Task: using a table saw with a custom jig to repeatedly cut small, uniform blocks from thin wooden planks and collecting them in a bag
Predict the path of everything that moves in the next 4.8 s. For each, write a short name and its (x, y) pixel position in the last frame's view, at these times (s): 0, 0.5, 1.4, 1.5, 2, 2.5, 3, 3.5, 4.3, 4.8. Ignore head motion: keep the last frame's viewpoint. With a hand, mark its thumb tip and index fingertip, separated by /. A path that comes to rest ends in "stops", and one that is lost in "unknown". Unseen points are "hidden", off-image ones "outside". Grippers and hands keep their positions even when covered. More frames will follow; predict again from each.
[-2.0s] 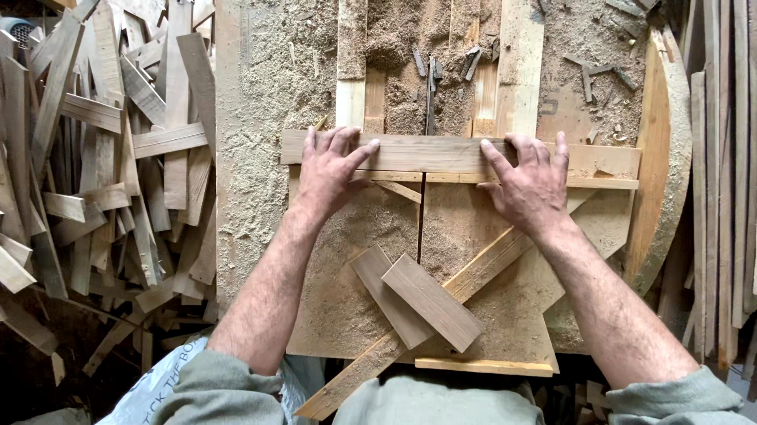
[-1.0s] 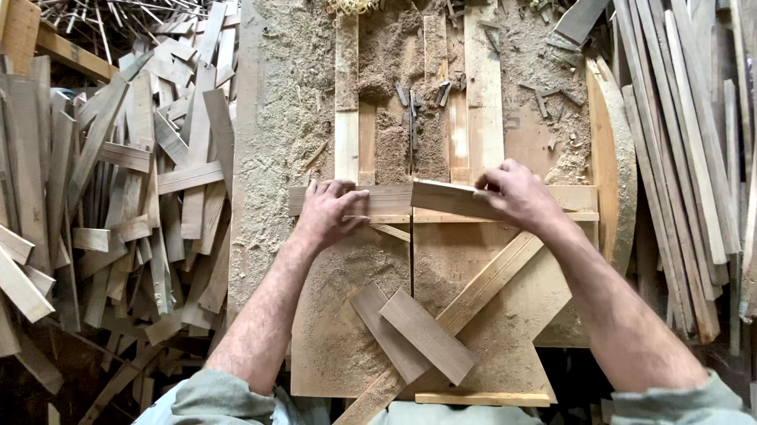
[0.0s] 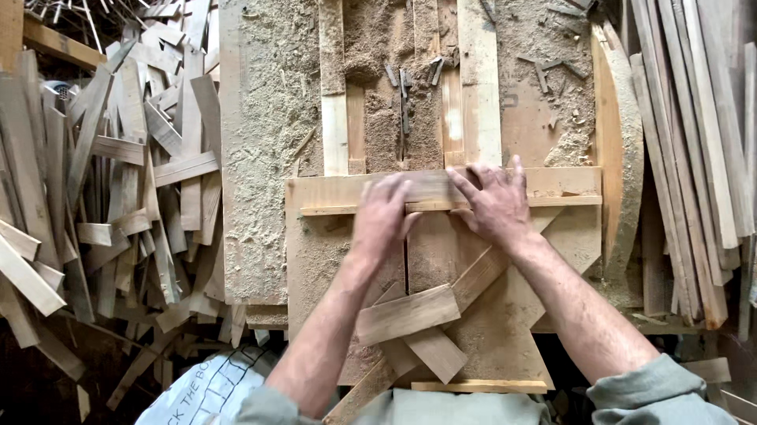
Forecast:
wooden saw sled jig: (433, 272) (436, 235) (436, 271) stops
smooth brown wooden plank: (428, 185) (431, 152) (385, 189) (383, 191) hidden hidden hidden hidden hidden hidden
tan wooden block: hidden hidden (440, 249) (423, 291) (436, 298) stops
long grooved gray plank: hidden hidden hidden hidden hidden outside (681, 135) (258, 227) (266, 198) (268, 199)
left hand: (417, 216)/(411, 183) (376, 194)/(378, 160) (386, 196)/(377, 176) (384, 193)/(374, 177) (394, 113)/(393, 104) (461, 287)/(460, 281) (445, 271)/(444, 265) (257, 227)/(260, 238) (336, 199)/(318, 182) (377, 230)/(387, 189)
right hand: (456, 212)/(449, 169) (466, 169)/(452, 140) (459, 255)/(458, 246) (436, 294)/(440, 285) (493, 289)/(490, 272) (727, 221)/(754, 217) (629, 286)/(642, 257) (417, 229)/(420, 210) (408, 224)/(402, 200) (436, 213)/(436, 192)

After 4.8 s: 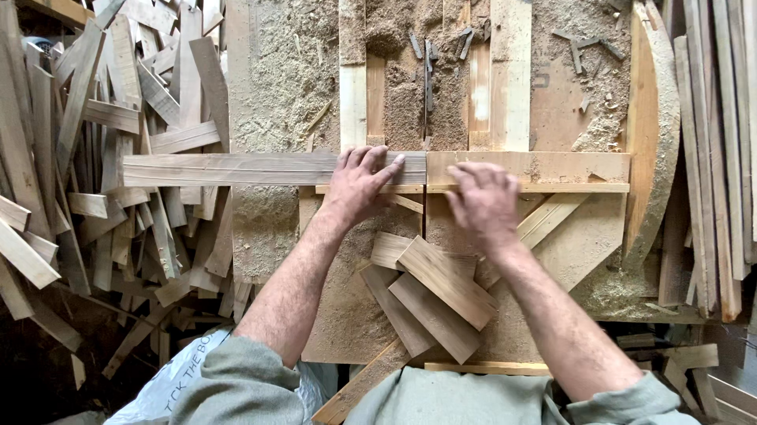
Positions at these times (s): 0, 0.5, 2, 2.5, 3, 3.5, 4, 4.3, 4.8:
wooden saw sled jig: (453, 251) (457, 223) (444, 253) (447, 255) (452, 205) (451, 191) (450, 255) stops
long grooved gray plank: (276, 170) (275, 138) (364, 170) (371, 170) (360, 119) (318, 106) (340, 172) (402, 170) (413, 169)
grooved gray wooden block: hidden hidden hidden hidden hidden (470, 100) (426, 296) (417, 309) (417, 309)
left hand: (388, 206)/(401, 164) (389, 175)/(404, 135) (483, 194)/(492, 171) (448, 204)/(452, 167) (363, 152)/(374, 116) (360, 139)/(371, 106) (388, 193)/(393, 172) (451, 195)/(458, 172) (436, 198)/(457, 170)
right hand: (453, 192)/(453, 169) (491, 161)/(499, 151) (556, 227)/(557, 222) (482, 196)/(479, 145) (477, 143)/(476, 100) (475, 120)/(475, 85) (454, 278)/(456, 271) (490, 279)/(486, 267) (476, 194)/(470, 151)

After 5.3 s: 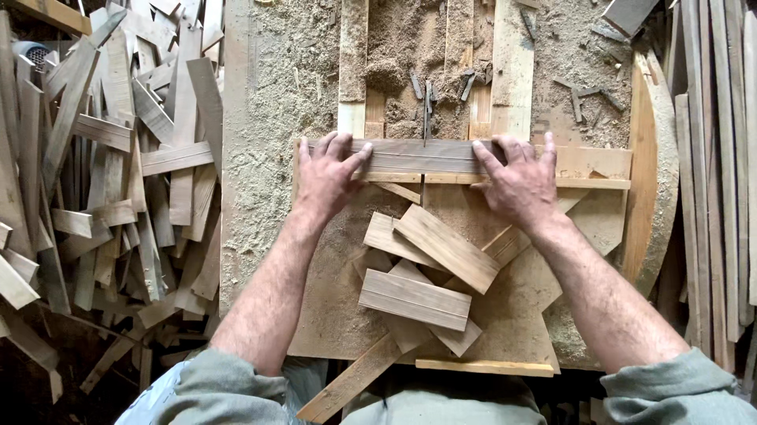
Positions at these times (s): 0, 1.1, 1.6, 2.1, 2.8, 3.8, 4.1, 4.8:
wooden saw sled jig: (450, 248) (448, 300) (448, 300) (448, 300) (449, 242) (448, 310) stops
long grooved gray plank: (409, 156) (367, 216) (445, 217) (462, 220) (463, 148) (418, 207) hidden hidden
grooved gray wooden block: hidden (404, 351) (399, 318) stops
left hand: (359, 189)/(371, 151) (359, 238)/(362, 210) (439, 242)/(442, 215) (452, 251)/(458, 221) (368, 177)/(363, 156) (427, 217)/(397, 208) (472, 59)/(471, 108) (455, 356)/(454, 350)
right hand: (481, 181)/(477, 142) (455, 353)/(447, 339) (508, 342)/(502, 325) (461, 245)/(468, 205) (463, 172)/(468, 134) (453, 319)/(455, 301) (502, 304)/(502, 283) outside

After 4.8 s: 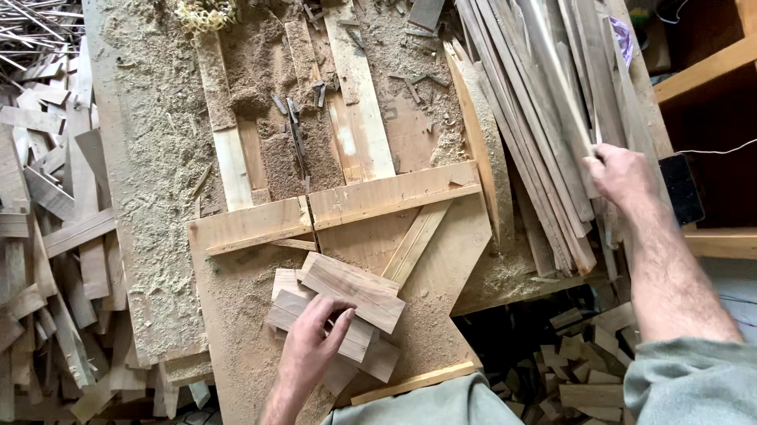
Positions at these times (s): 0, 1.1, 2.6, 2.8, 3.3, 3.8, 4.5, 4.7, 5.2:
wooden saw sled jig: (349, 283) (349, 283) (339, 200) (337, 205) (344, 272) (344, 272) (346, 268) (343, 247) (339, 199)
striped-grain wooden plank: (568, 83) (190, 224) (191, 157) (192, 157) (199, 228) (281, 210) (293, 206) (290, 182) (237, 140)
left hand: (353, 312)/(355, 310) (189, 240)/(188, 246) (276, 177)/(276, 145) (275, 172)/(277, 143) (267, 247)/(272, 210) (354, 218)/(354, 193) (288, 248)/(273, 206) (265, 222)/(265, 186) (260, 171)/(260, 146)
right hand: (586, 161)/(587, 159) (313, 229)/(309, 210) (371, 146)/(370, 137) (367, 150)/(369, 141) (345, 192)/(339, 162) (439, 229)/(435, 210) (361, 218)/(342, 182) (359, 195)/(339, 159) (351, 144)/(333, 112)

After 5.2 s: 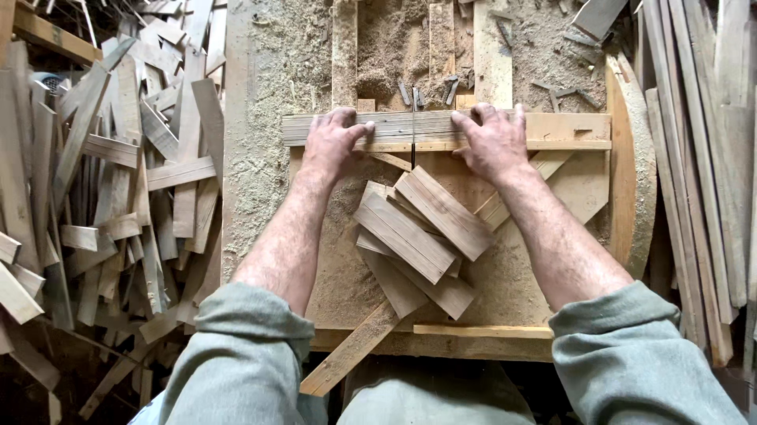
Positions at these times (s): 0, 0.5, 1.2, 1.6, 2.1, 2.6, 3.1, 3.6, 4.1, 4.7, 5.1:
wooden saw sled jig: (441, 213) (438, 306) (438, 306) (438, 278) (442, 214) (441, 293) stops
striped-grain wooden plank: (349, 128) (351, 216) (434, 211) (439, 194) (443, 127) (393, 214) hidden hidden hidden hidden hidden
striped-grain wooden block: (461, 124) (451, 247) (422, 338) (422, 338) (422, 338) (422, 338) (422, 338) (418, 339) hidden hidden hidden
pale wooden block: hidden hidden hidden hidden hidden (459, 239) (471, 307) (437, 302) hidden hidden hidden
stack of wooden blocks: hidden hidden hidden hidden hidden hidden hidden hidden (411, 354) (395, 386) (382, 348)
left hand: (363, 162)/(370, 137) (368, 236)/(373, 214) (465, 238)/(466, 221) (377, 235)/(381, 201) (380, 155)/(381, 147) (387, 220)/(380, 199) (339, 115)/(337, 88) (391, 366)/(372, 357) (405, 361)/(394, 348) (400, 396)/(363, 322) (390, 396)/(353, 315)
right hand: (463, 154)/(455, 117) (465, 260)/(467, 250) (471, 253)/(460, 191) (464, 216)/(452, 181) (468, 153)/(454, 119) (474, 239)/(475, 230) (480, 301)/(473, 286) (427, 311)/(448, 297) (413, 343)/(434, 323) outside/(405, 335) (384, 388)/(375, 367)

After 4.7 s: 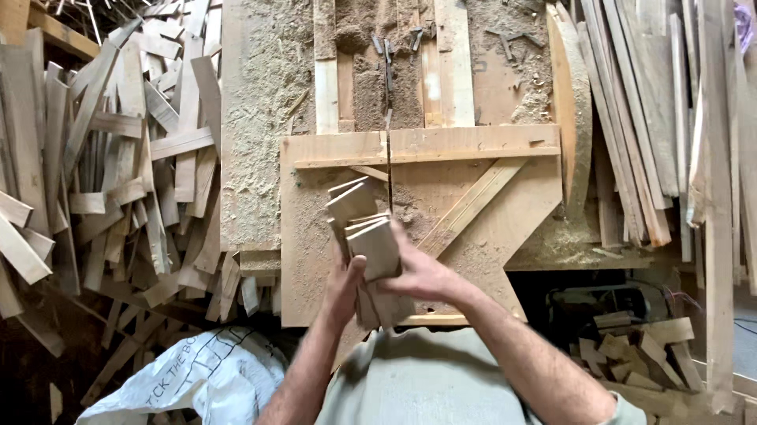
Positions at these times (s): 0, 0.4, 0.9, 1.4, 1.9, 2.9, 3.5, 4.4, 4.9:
stack of wooden blocks: (369, 254) (361, 242) (368, 269) (328, 398) outside (202, 407) hidden hidden hidden
long brown wooden plank: hidden hidden hidden hidden hidden hidden hidden (698, 193) (607, 202)
white woven sack: (189, 387) (189, 387) (189, 387) (189, 387) (189, 387) outside outside (189, 388) (225, 339)
left hand: (370, 246)/(343, 213) (369, 285)/(335, 216) (379, 316)/(338, 264) outside/(340, 383) outside (224, 404)/(224, 410) outside (408, 340)/(412, 344) (425, 282)/(435, 276)
right hand: (372, 296)/(377, 215) (363, 277)/(356, 259) (370, 320)/(363, 275) outside/(324, 360) outside (228, 402)/(234, 392) outside/(319, 420) (680, 312)/(722, 290) (598, 354)/(634, 310)

